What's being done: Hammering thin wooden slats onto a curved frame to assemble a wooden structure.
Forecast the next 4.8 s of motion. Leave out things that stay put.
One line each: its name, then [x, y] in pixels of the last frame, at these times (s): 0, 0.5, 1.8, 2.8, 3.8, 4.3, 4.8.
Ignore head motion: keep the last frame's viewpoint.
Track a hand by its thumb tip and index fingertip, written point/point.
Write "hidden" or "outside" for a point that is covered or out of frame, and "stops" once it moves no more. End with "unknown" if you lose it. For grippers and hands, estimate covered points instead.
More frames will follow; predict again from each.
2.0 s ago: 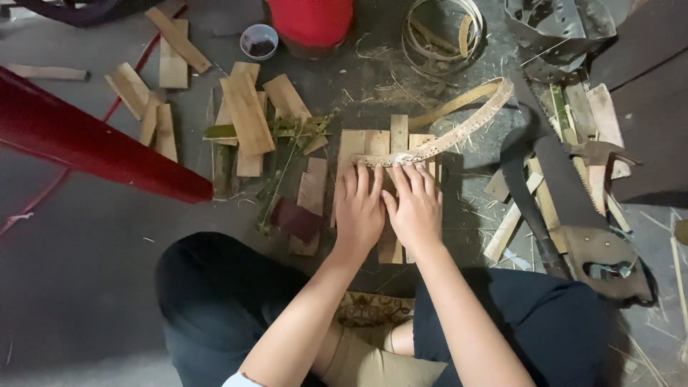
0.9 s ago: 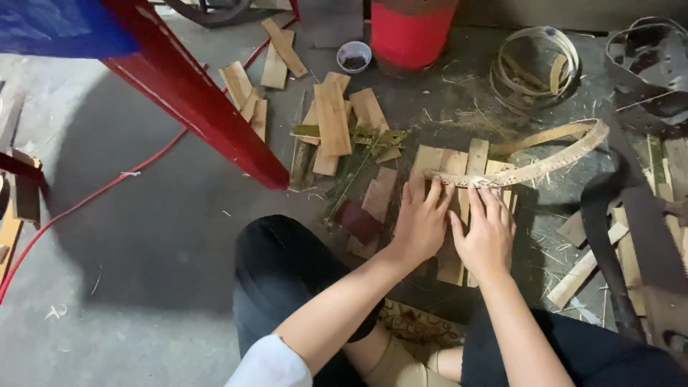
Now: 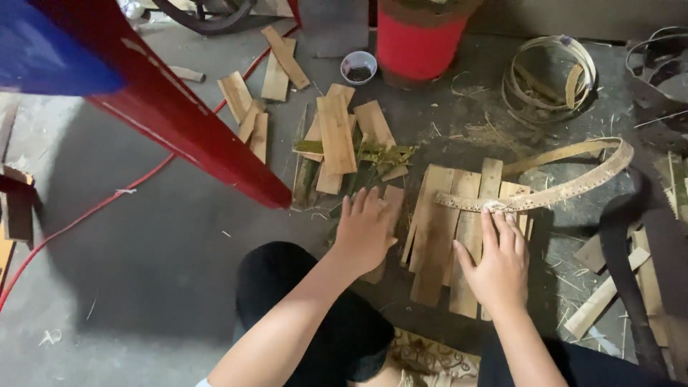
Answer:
left hand: [394, 240]/[388, 209] [395, 228]/[389, 204] [500, 360]/[501, 336] [466, 351]/[488, 320] [521, 256]/[506, 215] stops
right hand: [454, 244]/[484, 210] [458, 239]/[484, 210] [678, 315]/outside outside outside outside outside

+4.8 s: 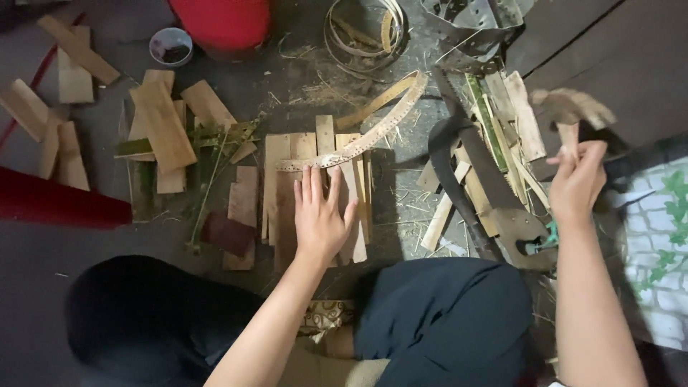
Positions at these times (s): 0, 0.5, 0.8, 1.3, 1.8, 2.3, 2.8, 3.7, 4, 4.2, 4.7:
claw hammer: [569, 167] [533, 230] [413, 306] [387, 299] [373, 305] stops
curved bamboo frame with attached wooden slats: [327, 169] [327, 169] [327, 169] [327, 169] [327, 169] [328, 176] [325, 175] [320, 173] [315, 175] [314, 175] [321, 171]
left hand: [356, 199]/[336, 168] [356, 200]/[336, 168] [356, 201]/[334, 169] [353, 207]/[325, 170] [278, 237]/[263, 238] [283, 251]/[265, 254] [296, 252]/[273, 259] [285, 233]/[256, 220] [286, 236]/[254, 225] [279, 246]/[250, 235] [283, 256]/[266, 245]
right hand: [571, 149]/[575, 155] [532, 185]/[543, 189] [411, 283]/[416, 287] [391, 267]/[387, 271] [349, 236]/[363, 216] [342, 256]/[357, 250] [326, 254]/[333, 246] [344, 225]/[369, 211] [340, 231]/[366, 209] [355, 239]/[373, 235] [363, 243]/[374, 238]

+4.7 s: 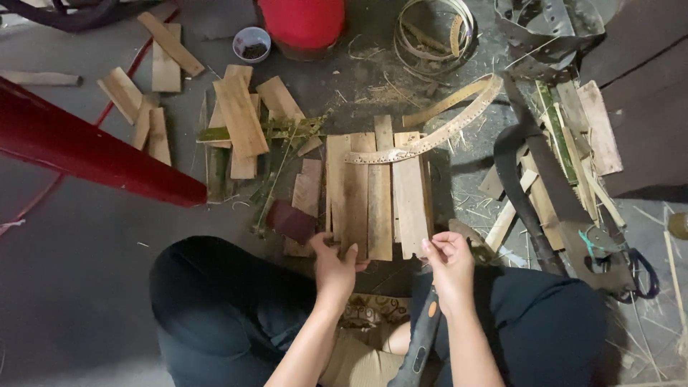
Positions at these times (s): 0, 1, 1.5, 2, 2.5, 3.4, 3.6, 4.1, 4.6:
claw hammer: [434, 303] [434, 303] [434, 303] [434, 303] [434, 303] [434, 303] [433, 306] [464, 298] [460, 231]
left hand: [349, 246]/[332, 234] [379, 262]/[369, 252] [386, 264]/[370, 243] [382, 260]/[369, 242] [424, 250]/[427, 231] [428, 220]/[419, 181] [426, 219]/[415, 180] [421, 219]/[405, 175] [422, 219]/[407, 179]
right hand: [427, 242]/[437, 238] [418, 245]/[430, 237] [433, 237]/[436, 233] [431, 240]/[434, 235] [449, 235]/[443, 229] [438, 249]/[464, 235] [428, 262]/[457, 252] [463, 256]/[474, 243] [446, 186]/[460, 153]

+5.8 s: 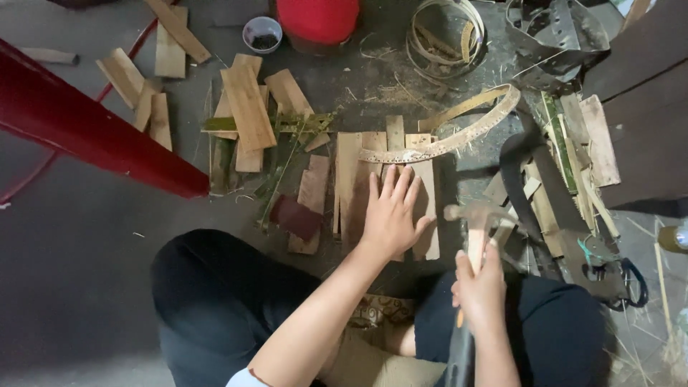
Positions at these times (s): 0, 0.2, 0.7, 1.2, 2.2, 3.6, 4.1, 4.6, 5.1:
claw hammer: [466, 301] [460, 304] [459, 307] [458, 307] [459, 309] [427, 234] [413, 222] [408, 226] [405, 220]
left hand: [434, 217]/[419, 175] [436, 209]/[418, 166] [435, 209]/[420, 167] [415, 208]/[398, 168] [426, 211]/[402, 164] [369, 230]/[348, 195] [371, 230]/[352, 200] stops
right hand: [462, 254]/[471, 246] [455, 262]/[458, 259] [454, 266]/[455, 262] [455, 268]/[456, 261] [457, 269]/[458, 266] [408, 204]/[424, 168] [397, 195]/[410, 154] [387, 196]/[393, 157] [386, 193]/[390, 152]

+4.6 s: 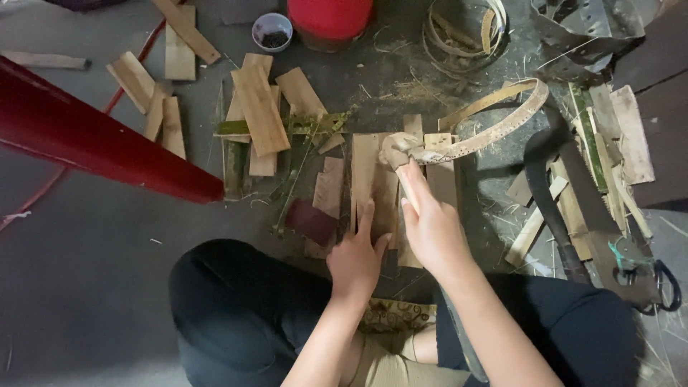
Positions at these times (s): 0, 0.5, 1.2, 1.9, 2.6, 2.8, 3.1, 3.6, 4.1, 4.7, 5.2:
claw hammer: [432, 242] [429, 236] [462, 303] [474, 293] [457, 241] [456, 238] [463, 238] [470, 246] [500, 312] [515, 297] [503, 234]
left hand: [389, 237]/[369, 204] [391, 236]/[371, 204] [389, 234]/[368, 203] [426, 239]/[405, 199] [424, 241]/[405, 204] [424, 242]/[405, 204] [424, 242]/[405, 204] [425, 243]/[406, 206] [431, 242]/[409, 202] [469, 233]/[452, 190] [467, 236]/[451, 190]
right hand: [406, 205]/[411, 162] [405, 201]/[408, 157] [447, 264]/[470, 226] [460, 250]/[482, 211] [440, 199]/[451, 161] [440, 200]/[453, 161] [447, 196]/[460, 160] [449, 202]/[461, 167] [491, 268]/[518, 234] [508, 250]/[526, 224] [476, 191]/[487, 157]

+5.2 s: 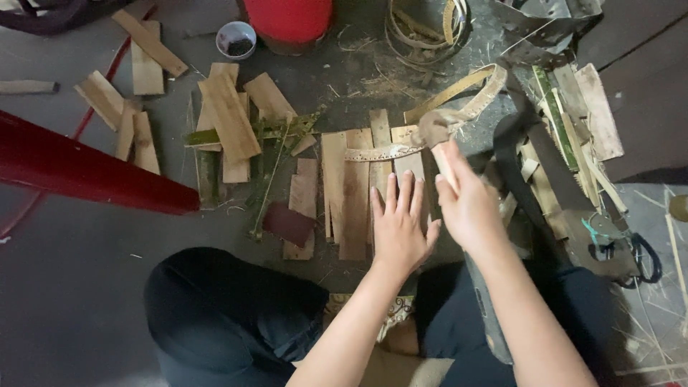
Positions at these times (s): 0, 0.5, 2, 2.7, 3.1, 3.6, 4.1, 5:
claw hammer: [464, 220] [464, 220] [443, 291] stops
left hand: [438, 225]/[420, 182] [437, 224]/[421, 183] [419, 263]/[401, 215] [202, 287]/[157, 269] [303, 316]/[273, 277] [364, 252]/[335, 223] [349, 243]/[335, 235] [357, 247]/[342, 234]
right hand: [437, 181]/[446, 146] [437, 176]/[446, 133] [444, 255]/[463, 240] [454, 259]/[478, 234] [454, 317]/[465, 289] [443, 260]/[453, 245] [439, 239]/[443, 230] [444, 240]/[445, 231]

